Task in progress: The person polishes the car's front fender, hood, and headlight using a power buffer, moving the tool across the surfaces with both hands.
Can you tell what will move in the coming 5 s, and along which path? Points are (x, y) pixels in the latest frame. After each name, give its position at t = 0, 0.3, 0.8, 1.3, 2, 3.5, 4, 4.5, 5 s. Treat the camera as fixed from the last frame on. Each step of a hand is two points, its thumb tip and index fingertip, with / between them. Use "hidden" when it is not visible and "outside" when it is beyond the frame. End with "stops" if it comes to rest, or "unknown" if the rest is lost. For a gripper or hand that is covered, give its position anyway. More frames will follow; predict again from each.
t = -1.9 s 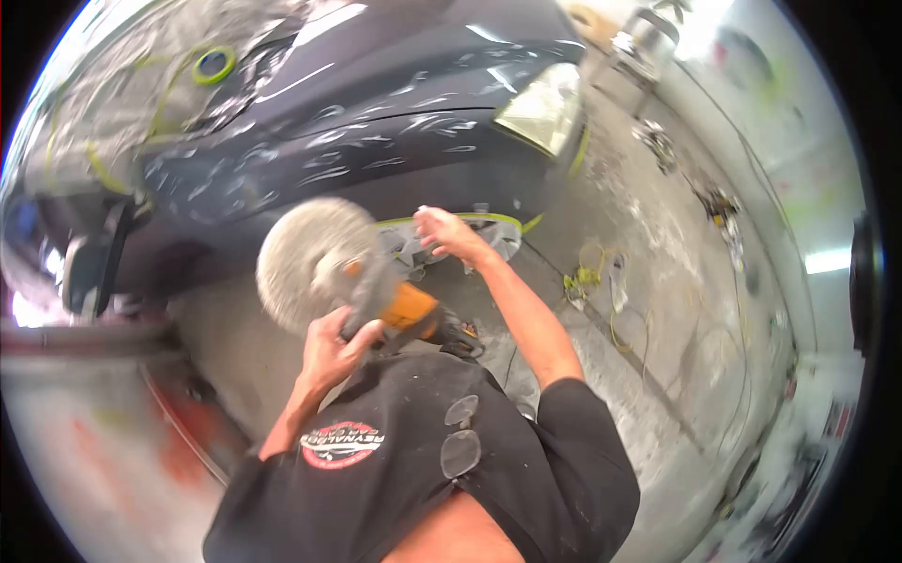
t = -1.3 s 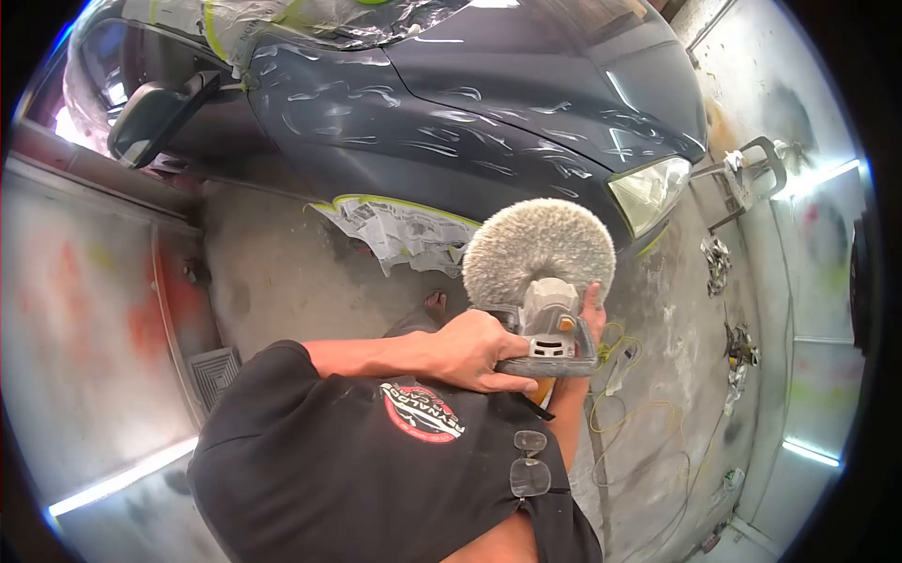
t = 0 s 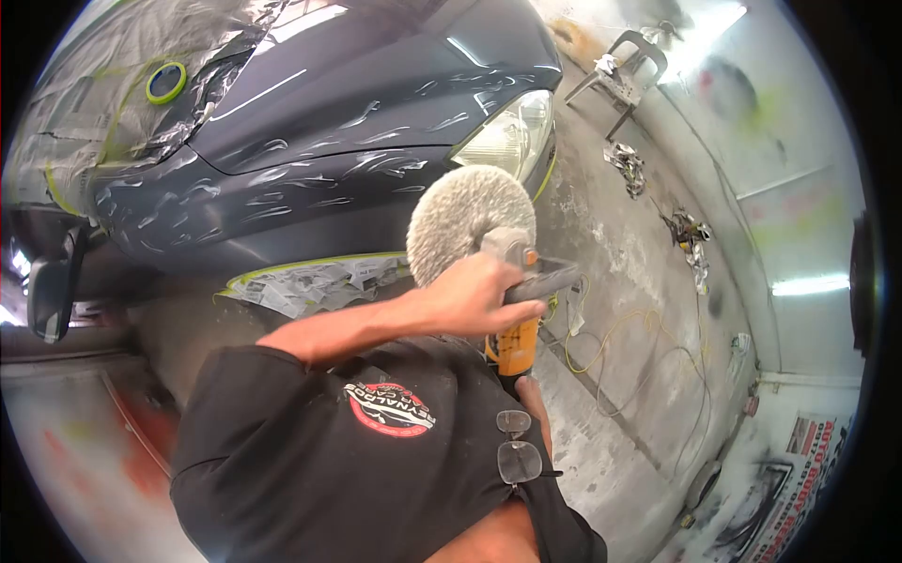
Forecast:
orange power buffer with white wool pad: (505, 281) (611, 221) (467, 197) (415, 140) (377, 145) (245, 168) (502, 100) (263, 157) (444, 127)
left hand: (536, 312)/(511, 297) (638, 268)/(595, 233) (447, 175)/(435, 177) (368, 105)/(367, 125) (309, 129)/(308, 136) (183, 164)/(194, 180) (469, 43)/(461, 65) (175, 156)/(195, 177) (406, 78)/(399, 87)
right hand: (527, 367)/(502, 360) (616, 341)/(573, 330) (571, 285)/(543, 316) (524, 193)/(520, 240) (482, 206)/(482, 249) (379, 158)/(400, 206) (611, 119)/(597, 166) (416, 155)/(422, 193) (583, 175)/(561, 203)

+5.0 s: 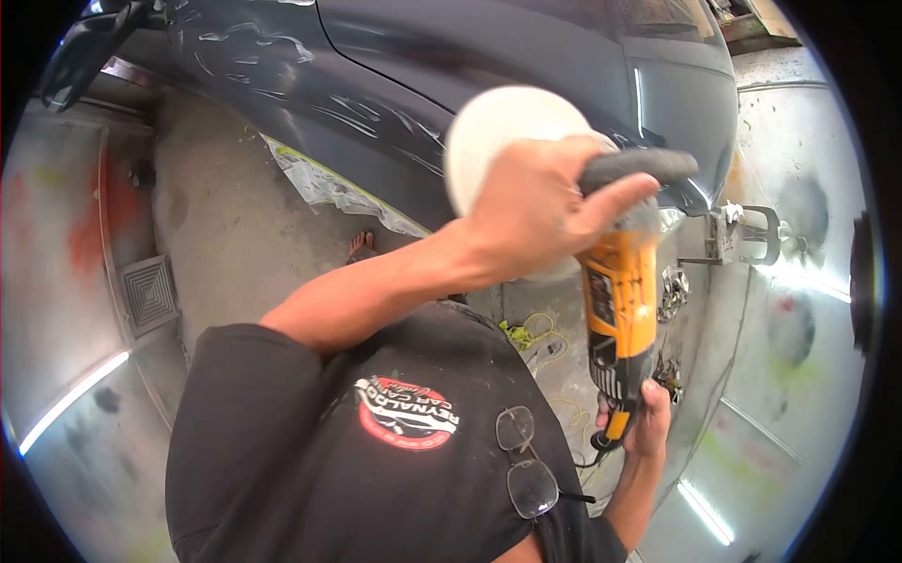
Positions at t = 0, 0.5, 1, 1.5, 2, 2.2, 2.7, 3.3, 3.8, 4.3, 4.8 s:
orange power buffer with white wool pad: (603, 239) (501, 166) (572, 213) (543, 188) (378, 130) (569, 209) (459, 153) (463, 126) (500, 179) (502, 172) (544, 235)
left hand: (636, 189)/(614, 176) (462, 98)/(456, 99) (584, 166)/(573, 151) (537, 147)/(515, 129) (255, 124)/(266, 129) (580, 185)/(554, 161) (397, 119)/(383, 105) (388, 61)/(390, 59) (473, 116)/(473, 97) (461, 87)/(453, 85) (554, 222)/(516, 201)
right hand: (648, 382)/(612, 375) (605, 344)/(572, 340) (629, 364)/(595, 361) (618, 361)/(584, 354) (506, 292)/(488, 281) (610, 370)/(577, 360) (538, 344)/(515, 326) (571, 317)/(539, 308) (583, 359)/(549, 355) (590, 334)/(561, 347) (579, 385)/(550, 381)

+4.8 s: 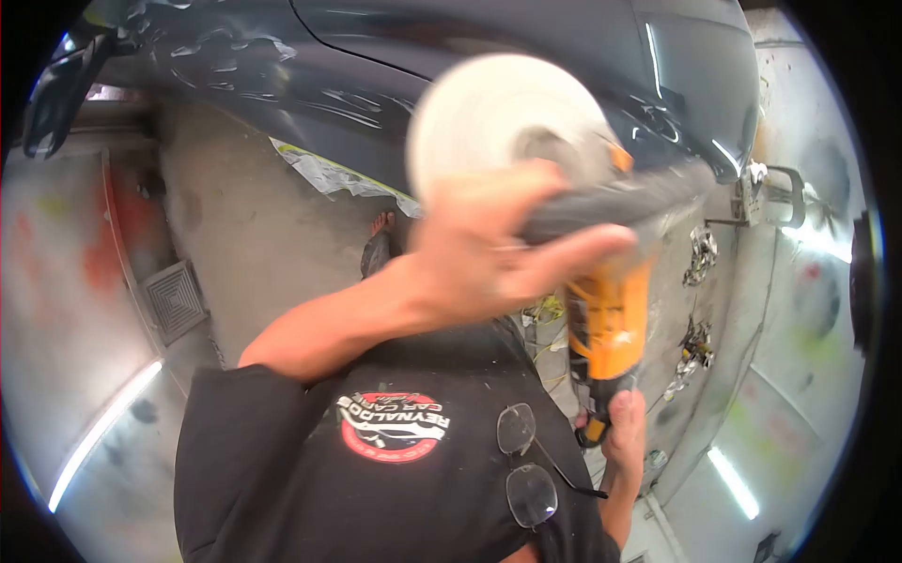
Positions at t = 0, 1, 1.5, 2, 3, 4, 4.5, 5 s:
orange power buffer with white wool pad: (589, 239) (606, 295) (506, 255) (610, 314) (509, 252) (529, 266) (438, 223) (618, 317)
left hand: (612, 247)/(564, 217) (616, 343)/(597, 314) (437, 307)/(391, 247) (625, 355)/(606, 333) (409, 303)/(378, 280) (475, 313)/(431, 267) (281, 266)/(283, 277) (634, 358)/(596, 340)
right hand: (622, 393)/(592, 382) (594, 407)/(570, 393) (537, 369)/(523, 347) (607, 417)/(577, 405) (551, 369)/(536, 345) (561, 382)/(549, 357) (511, 342)/(501, 333) (618, 398)/(592, 389)

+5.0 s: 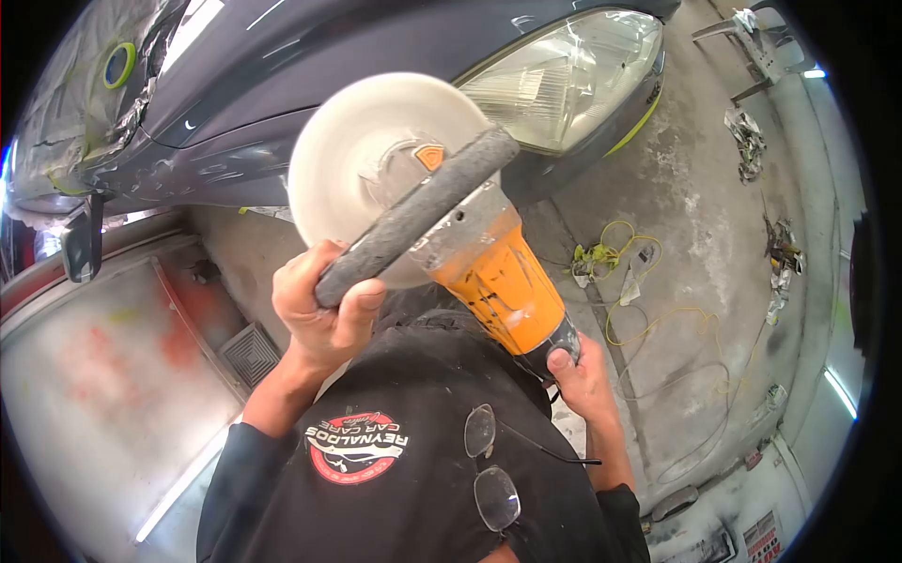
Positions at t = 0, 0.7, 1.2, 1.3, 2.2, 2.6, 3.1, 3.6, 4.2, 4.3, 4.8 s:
orange power buffer with white wool pad: (451, 232) (317, 125) (565, 50) (622, 65) (298, 97) (628, 52) (562, 46) (511, 50) (721, 79) (721, 81) (670, 37)
left hand: (388, 283)/(354, 275) (180, 141)/(216, 160) outside (626, 1)/outside (166, 127)/(194, 125) (634, 24)/(598, 17) outside/(469, 4) (395, 44)/(383, 78) (758, 80)/(733, 60) (755, 76)/(730, 57) outside/(589, 6)
right hand: (553, 353)/(543, 345) (488, 243)/(502, 283) (696, 205)/(662, 247) (725, 213)/(682, 246) (493, 186)/(519, 248) (697, 190)/(666, 212) (657, 189)/(635, 208) (637, 164)/(615, 184) (728, 167)/(694, 180) (729, 171)/(698, 186) (746, 138)/(725, 186)

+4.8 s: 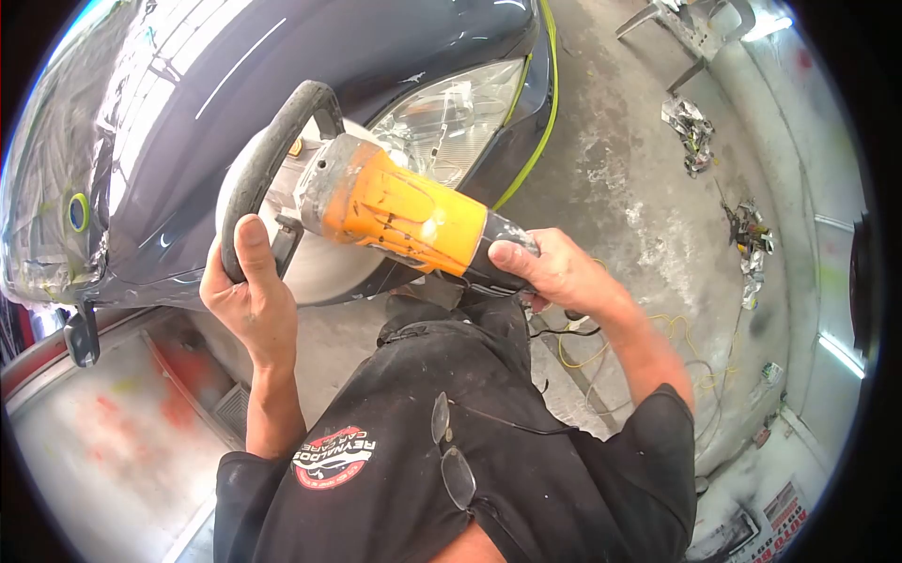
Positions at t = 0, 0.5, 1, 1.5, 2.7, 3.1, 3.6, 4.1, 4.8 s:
orange power buffer with white wool pad: (345, 194) (516, 161) (259, 237) (312, 227) (170, 312) (287, 238) (159, 320) (242, 267) (173, 316)
left hand: (248, 225)/(261, 222) (519, 144)/(485, 148) (171, 266)/(197, 275) (232, 259)/(238, 253) (122, 334)/(144, 338) (205, 260)/(224, 245) (121, 348)/(135, 338) (170, 304)/(191, 287) (129, 343)/(156, 362)
right hand: (495, 243)/(512, 282) (608, 247)/(584, 275) (400, 282)/(439, 308) (453, 279)/(475, 300) (262, 329)/(298, 341) (497, 297)/(487, 311) (248, 309)/(289, 310) (419, 299)/(439, 303) (276, 322)/(307, 328)

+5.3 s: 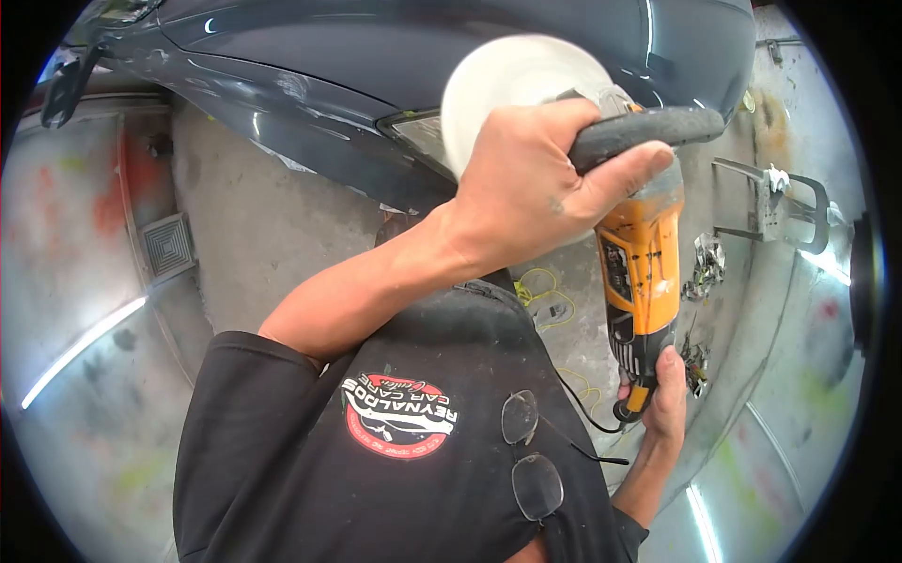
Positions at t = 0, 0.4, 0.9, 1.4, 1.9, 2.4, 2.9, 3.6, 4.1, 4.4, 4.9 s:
orange power buffer with white wool pad: (620, 190) (309, 97) (592, 182) (589, 167) (217, 74) (649, 141) (366, 50) (133, 96) (503, 134) (368, 97) (126, 115)
left hand: (645, 164)/(613, 150) (146, 71)/(163, 120) (600, 130)/(566, 134) (585, 143)/(567, 124) (94, 114)/(120, 140) (677, 98)/(660, 77) (262, 20)/(281, 16) (83, 124)/(105, 126) (443, 75)/(438, 69) (246, 42)/(285, 52) (73, 113)/(89, 118)
right hand: (670, 347)/(632, 352) (445, 232)/(450, 267) (629, 324)/(601, 333) (614, 319)/(586, 313) (320, 169)/(365, 180) (645, 290)/(607, 286) (492, 227)/(484, 240) (203, 129)/(257, 145) (673, 300)/(627, 322) (601, 243)/(564, 289) (183, 130)/(241, 178)

